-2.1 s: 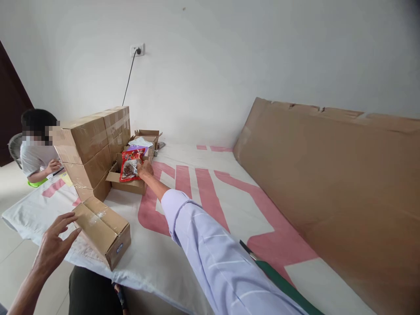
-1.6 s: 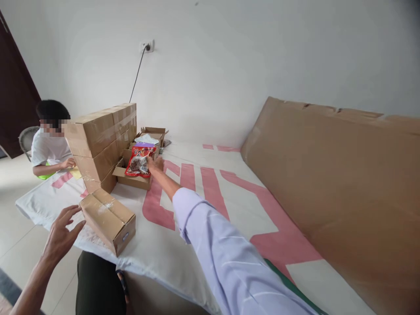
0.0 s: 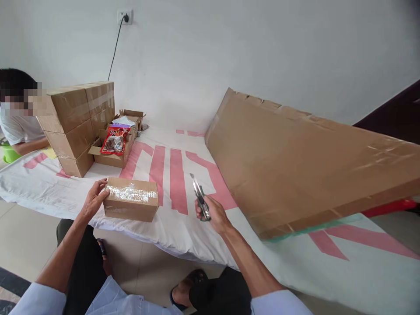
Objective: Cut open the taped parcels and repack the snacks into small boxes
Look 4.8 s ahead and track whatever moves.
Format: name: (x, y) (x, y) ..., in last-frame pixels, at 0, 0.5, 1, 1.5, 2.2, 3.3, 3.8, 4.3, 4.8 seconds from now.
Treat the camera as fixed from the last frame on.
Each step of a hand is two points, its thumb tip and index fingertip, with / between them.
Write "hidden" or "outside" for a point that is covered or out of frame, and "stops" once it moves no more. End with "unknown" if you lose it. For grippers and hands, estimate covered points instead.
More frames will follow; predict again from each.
small taped cardboard box: (131, 199) (134, 200) (137, 201) (136, 203) (138, 203) (138, 201) stops
green utility knife: (201, 199) (155, 182) (158, 182) (136, 184) (133, 183) (149, 186) (155, 189) (153, 189) (191, 189)
left hand: (110, 190)/(109, 185) (108, 193)/(111, 188) (113, 193)/(113, 190) (112, 194)/(114, 188) (114, 196)/(115, 187) (113, 194)/(117, 191) (112, 195)/(118, 192) (123, 201)/(117, 193) (122, 204)/(117, 190)
right hand: (199, 195)/(197, 202) (154, 186)/(153, 187) (160, 186)/(156, 183) (141, 188)/(139, 191) (139, 186)/(141, 190) (157, 186)/(159, 190) (163, 190)/(163, 194) (162, 190)/(162, 192) (195, 192)/(193, 195)

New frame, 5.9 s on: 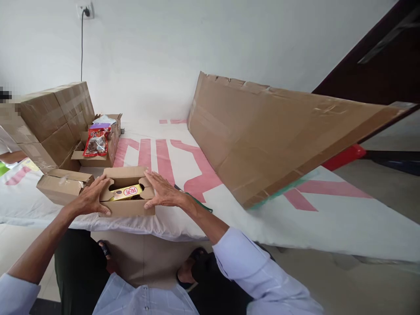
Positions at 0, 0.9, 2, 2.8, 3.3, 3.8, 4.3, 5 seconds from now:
small taped cardboard box: (127, 192) (138, 197) (139, 193) (139, 199) stops
yellow snack box: (126, 192) (126, 192) (132, 192) (123, 153) (121, 159) (123, 158) (129, 154) (130, 162)
left hand: (112, 211)/(113, 184) (122, 215)/(124, 193) (118, 210)/(109, 188) (126, 167)/(123, 158) (124, 160)/(120, 157) (124, 160)/(118, 161) (121, 155)/(122, 157) (125, 173)/(119, 165)
right hand: (142, 209)/(141, 174) (156, 190)/(149, 176) (146, 196)/(142, 190) (130, 165)/(133, 155) (137, 161)/(136, 157) (137, 161)/(136, 158) (136, 156)/(136, 152) (143, 164)/(143, 159)

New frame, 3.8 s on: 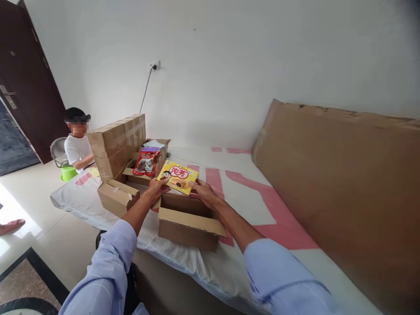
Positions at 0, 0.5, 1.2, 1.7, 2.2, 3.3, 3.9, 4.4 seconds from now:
small taped cardboard box: (189, 222) (189, 222) (189, 222) (190, 222) (165, 186) (142, 177) (139, 182) (139, 176)
yellow snack box: (177, 177) (181, 174) (188, 181) (211, 184) (214, 173) (242, 199) (250, 209) (268, 206)
left hand: (172, 178)/(165, 179) (169, 173)/(169, 175) (173, 192)/(167, 183) (176, 234)/(178, 232) (148, 188)/(148, 189) (133, 191)/(126, 174) (131, 202)/(122, 184) (147, 190)/(127, 179)
right hand: (186, 183)/(185, 179) (186, 177)/(185, 173) (195, 187)/(194, 181) (221, 193)/(223, 188) (220, 183)/(221, 179) (234, 211)/(237, 209) (236, 221)/(236, 218) (243, 223)/(242, 219)

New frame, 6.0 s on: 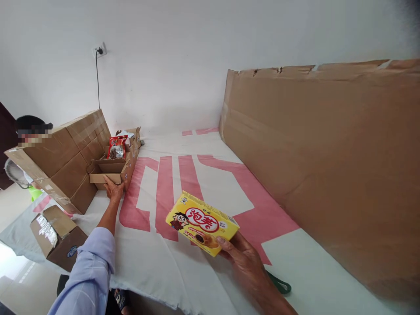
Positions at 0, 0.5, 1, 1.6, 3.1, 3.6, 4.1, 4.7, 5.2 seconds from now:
small taped cardboard box: (110, 172) (105, 178) (105, 184) (107, 181) stops
green utility knife: (277, 283) hidden hidden hidden (239, 254) (243, 260) (244, 260) (246, 258) (197, 233)
yellow snack box: (201, 222) (151, 187) (114, 166) (109, 167) stops
small taped cardboard box: (59, 237) (59, 237) (59, 237) (59, 237) hidden (128, 252) (135, 258) (135, 253) (141, 258)
left hand: (125, 181)/(104, 176) (121, 181)/(106, 170) (119, 190)/(107, 179) (124, 192)/(112, 183) unknown
right hand: (215, 233)/(212, 223) (164, 190)/(164, 189) (121, 167)/(124, 170) (110, 169)/(118, 171) (248, 262)/(253, 262) (252, 265)/(259, 265) (253, 264)/(259, 265) (260, 264)/(256, 256) (214, 232)/(219, 238)

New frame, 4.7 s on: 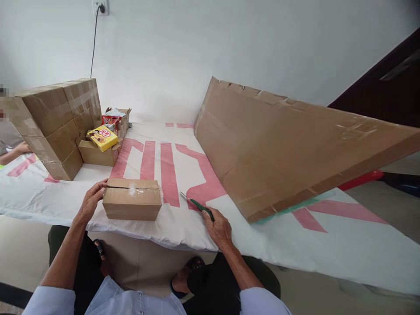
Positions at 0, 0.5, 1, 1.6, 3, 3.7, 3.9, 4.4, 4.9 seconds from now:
green utility knife: (198, 206) (179, 181) (139, 181) (135, 181) (133, 178) (149, 178) (147, 178) (152, 178) (185, 180)
small taped cardboard box: (132, 199) (139, 199) (140, 201) (141, 201) (141, 201) (141, 199) stops
left hand: (106, 188)/(108, 188) (115, 190)/(117, 188) (114, 194)/(118, 187) (116, 190)/(119, 186) (119, 189)/(124, 183) (119, 188)/(121, 188) (119, 189)/(123, 185) (120, 189)/(124, 183) (119, 187)/(123, 177)
right hand: (204, 211)/(202, 209) (186, 185)/(187, 192) (144, 181)/(149, 186) (140, 180)/(146, 186) (139, 179)/(141, 181) (152, 179)/(157, 181) (150, 178)/(156, 182) (158, 178)/(162, 182) (187, 180)/(189, 186)

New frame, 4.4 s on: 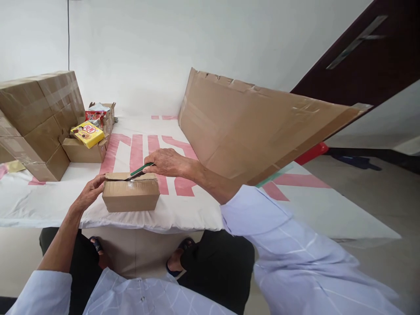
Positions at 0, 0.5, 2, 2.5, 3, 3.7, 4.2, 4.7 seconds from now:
green utility knife: (140, 171) (174, 168) (206, 196) stops
clear and red rice cracker bag: hidden hidden (134, 186) (134, 186) (134, 186) (134, 186) (132, 185) (133, 168)
left hand: (109, 185)/(114, 178) (108, 183)/(112, 173) (120, 191)/(115, 180) (119, 192)/(115, 179) (118, 191)/(117, 182) (101, 189)/(107, 182) (125, 200)/(118, 176) (127, 190)/(115, 160)
right hand: (146, 169)/(150, 174) (173, 169)/(175, 174) (141, 192)/(141, 168) (163, 178)/(155, 172) (153, 183)/(149, 180) (150, 185)/(148, 183) (149, 179)/(143, 178) (140, 145)/(139, 143)

